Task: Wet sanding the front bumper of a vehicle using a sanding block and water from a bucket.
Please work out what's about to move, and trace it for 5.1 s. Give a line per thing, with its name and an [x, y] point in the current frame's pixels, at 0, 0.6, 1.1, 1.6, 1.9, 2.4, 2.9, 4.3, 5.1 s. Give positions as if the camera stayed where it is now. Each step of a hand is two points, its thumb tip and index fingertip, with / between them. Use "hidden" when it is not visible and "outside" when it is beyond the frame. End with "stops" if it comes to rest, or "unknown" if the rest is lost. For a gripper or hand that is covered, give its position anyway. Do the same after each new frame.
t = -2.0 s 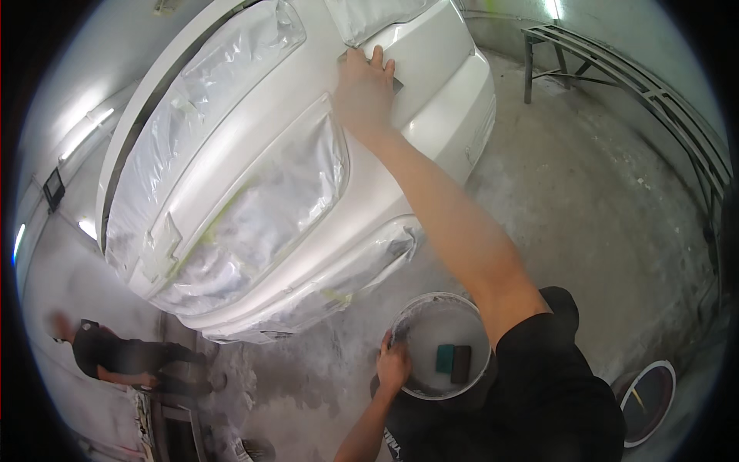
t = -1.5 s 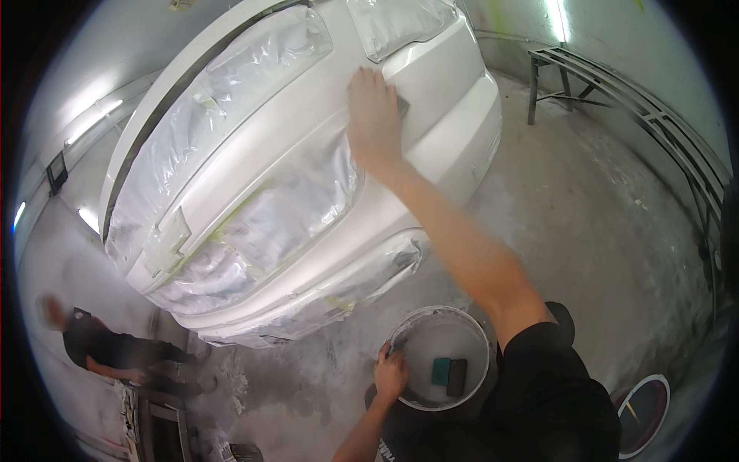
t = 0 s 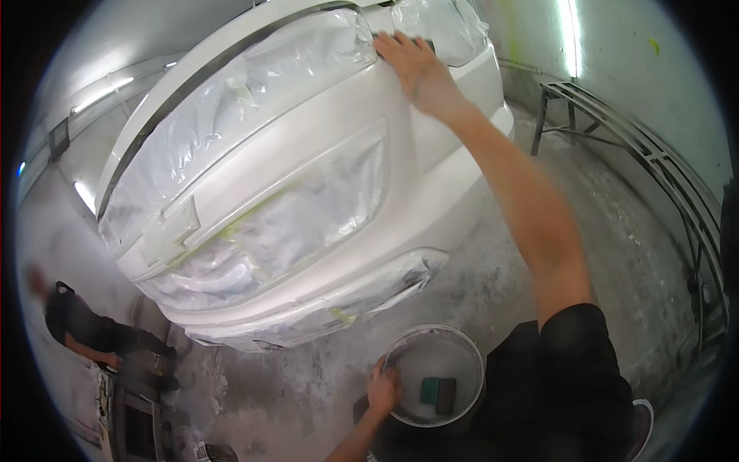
dark gray sandpaper sheet: [406, 45] [428, 33] [418, 59] [418, 31] [414, 29] [419, 35] [411, 42] [404, 102] [343, 128]
right hand: [402, 59]/[380, 37] [395, 40]/[393, 25] [394, 54]/[388, 37] [389, 41]/[381, 23] [386, 39]/[380, 21] [390, 33]/[391, 21] [388, 40]/[388, 25] [353, 129]/[343, 98] [311, 162]/[288, 140]

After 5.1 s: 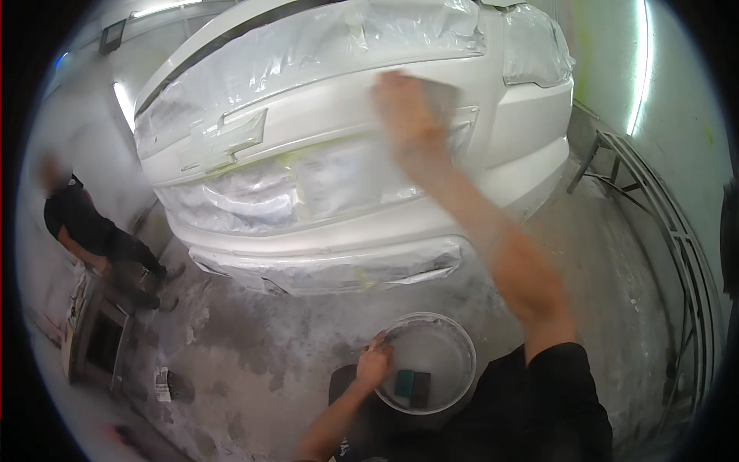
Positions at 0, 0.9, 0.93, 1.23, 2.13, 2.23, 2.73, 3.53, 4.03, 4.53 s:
dark gray sandpaper sheet: [432, 98] [325, 106] [324, 106] [325, 111] [333, 119] [314, 119] [416, 335] [436, 349] [421, 360] [411, 349]
left hand: [393, 358]/[395, 352] [397, 357]/[398, 353] [396, 359]/[396, 355] [397, 357]/[398, 353] [395, 357]/[397, 351] [394, 357]/[395, 352] [394, 356]/[396, 350] [407, 357]/[406, 342] [397, 357]/[392, 354] [390, 353]/[384, 350]
right hand: [391, 119]/[377, 91] [313, 132]/[292, 112] [313, 133]/[287, 116] [301, 136]/[283, 118] [327, 156]/[301, 145] [308, 160]/[284, 150] [427, 332]/[423, 330] [436, 345]/[431, 336] [419, 365]/[421, 358] [413, 356]/[412, 341]

